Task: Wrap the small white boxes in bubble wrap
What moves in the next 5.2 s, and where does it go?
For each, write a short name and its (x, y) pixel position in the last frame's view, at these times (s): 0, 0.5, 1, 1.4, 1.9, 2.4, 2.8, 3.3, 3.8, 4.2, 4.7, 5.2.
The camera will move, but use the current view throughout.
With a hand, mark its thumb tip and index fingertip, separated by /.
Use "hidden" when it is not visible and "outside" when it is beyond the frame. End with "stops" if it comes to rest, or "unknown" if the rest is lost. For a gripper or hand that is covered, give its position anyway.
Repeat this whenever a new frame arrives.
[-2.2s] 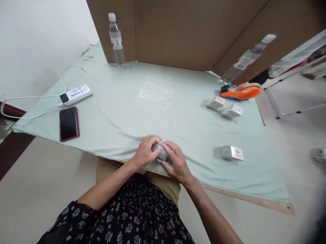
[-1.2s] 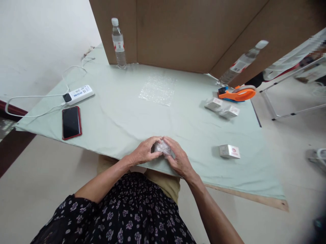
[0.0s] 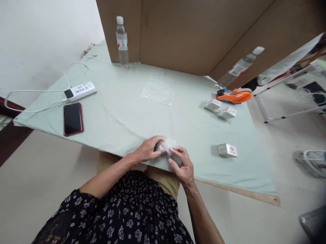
left hand: (163, 152)/(166, 140) (161, 152)/(166, 142) (162, 152)/(166, 142) (162, 152)/(167, 142) (161, 152)/(167, 137) (161, 152)/(167, 135) (160, 152)/(167, 135) (161, 153)/(162, 141) (160, 147)/(163, 148) (160, 154)/(169, 148) (160, 152)/(166, 153) (159, 154)/(166, 153)
right hand: (170, 158)/(169, 149) (174, 158)/(172, 153) (169, 158)/(170, 156) (174, 156)/(173, 157) (170, 129)/(170, 128) (183, 153)/(181, 151) (169, 154)/(169, 150) (169, 153)/(167, 150) (169, 153)/(167, 150) (173, 153)/(170, 150) (168, 152)/(166, 149) (167, 154)/(163, 148)

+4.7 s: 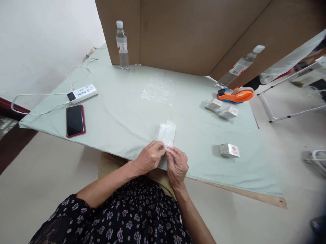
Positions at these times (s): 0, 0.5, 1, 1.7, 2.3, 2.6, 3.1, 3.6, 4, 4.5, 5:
left hand: (159, 153)/(166, 153) (159, 154)/(166, 153) (164, 145)/(164, 144) (164, 146)/(166, 146) (164, 147)/(168, 144) (164, 147)/(169, 144) (164, 147)/(170, 144) (164, 147)/(171, 144) (165, 147)/(169, 144) (162, 147)/(165, 137) (165, 143)/(166, 137)
right hand: (168, 152)/(166, 149) (167, 154)/(163, 148) (167, 157)/(164, 151) (175, 134)/(169, 136) (177, 134)/(177, 134) (168, 131)/(171, 134) (167, 130)/(173, 135) (167, 132)/(169, 136) (168, 133)/(168, 138) (168, 146)/(162, 142) (166, 148)/(163, 138)

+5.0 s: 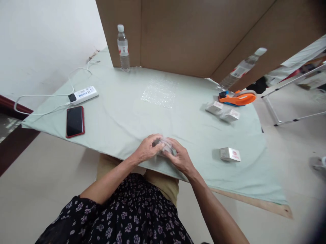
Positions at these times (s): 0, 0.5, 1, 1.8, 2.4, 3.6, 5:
small white box in bubble wrap: (166, 147) (163, 154) (162, 159) (164, 157) (162, 154) (160, 157) (164, 151)
left hand: (163, 146)/(164, 139) (167, 155)/(166, 146) (164, 162)/(164, 151) (161, 157)/(169, 146) (165, 150)/(164, 148) (163, 148)/(167, 145) (168, 145)/(169, 143)
right hand: (164, 151)/(162, 140) (164, 151)/(161, 148) (166, 145)/(165, 150) (167, 140)/(166, 144) (165, 144)/(163, 146) (166, 155)/(160, 150) (168, 155)/(165, 148)

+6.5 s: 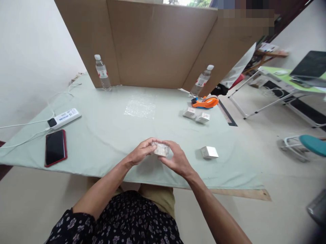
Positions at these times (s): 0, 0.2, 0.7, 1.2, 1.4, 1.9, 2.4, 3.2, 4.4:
small white box in bubble wrap: (161, 149) (164, 149) (164, 146) (171, 140) (183, 135) (194, 121) (194, 121) (190, 120) (190, 120)
small white box with red logo: (209, 152) (209, 152) (209, 152) (209, 152) (209, 152) (209, 152) (209, 152) (209, 152) (161, 146)
square bubble wrap sheet: (140, 108) (140, 108) (140, 108) (140, 108) (140, 108) (140, 108) (140, 108) (144, 109) (144, 140)
left hand: (158, 146)/(161, 142) (158, 151)/(162, 140) (163, 147)/(159, 138) (176, 140)/(166, 133) (179, 138)/(168, 131) (167, 156)/(166, 146) (160, 151)/(163, 142) (135, 122)/(139, 116) (128, 158)/(134, 155)
right hand: (161, 155)/(160, 143) (162, 155)/(163, 143) (165, 153)/(174, 136) (171, 143)/(180, 132) (180, 136)/(191, 127) (189, 122)/(201, 117) (188, 120)/(196, 116) (157, 120)/(156, 124) (159, 150)/(160, 138)

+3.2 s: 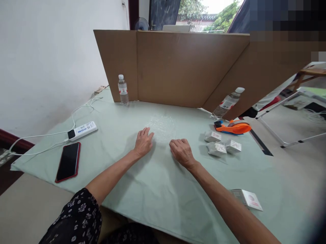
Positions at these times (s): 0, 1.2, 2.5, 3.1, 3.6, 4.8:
small white box with red logo: (247, 200) (179, 181) (156, 172) stops
square bubble wrap sheet: (160, 130) (157, 169) (152, 167) stops
left hand: (148, 142)/(153, 137) (137, 189)/(144, 186) (138, 190)/(143, 190) (50, 206)/(57, 202) (65, 209)/(67, 204) (147, 187)/(148, 184)
right hand: (173, 145)/(171, 148) (176, 186)/(178, 170) (157, 203)/(157, 186) (155, 192)/(153, 189) (154, 192)/(153, 191) (156, 177)/(154, 164)

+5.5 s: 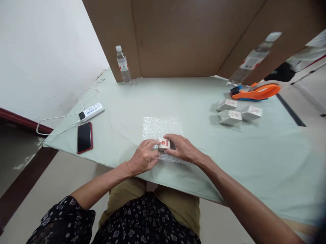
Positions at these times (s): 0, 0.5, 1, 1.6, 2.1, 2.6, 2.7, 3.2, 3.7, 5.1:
small white box with red logo: (164, 144) (165, 146) (166, 151) (166, 156) (163, 155) (156, 153) (155, 154) (157, 155) (159, 155) (162, 154)
square bubble wrap sheet: (162, 136) (166, 132) (168, 136) (169, 140) (165, 142) (162, 143) (161, 144) (162, 145) (165, 142) (172, 140)
left hand: (156, 156)/(159, 157) (161, 149)/(162, 151) (163, 149)/(164, 152) (165, 153)/(162, 154) (163, 151)/(160, 151) (148, 156)/(149, 150) (147, 157)/(148, 150) (146, 154)/(140, 156) (156, 152)/(147, 153) (156, 152)/(154, 151)
right hand: (165, 149)/(161, 139) (173, 152)/(172, 153) (172, 151)/(175, 155) (173, 154)/(177, 158) (168, 160)/(164, 155) (166, 158)/(160, 154) (165, 158)/(159, 154) (163, 160)/(160, 154) (165, 160)/(161, 155) (165, 159)/(162, 156)

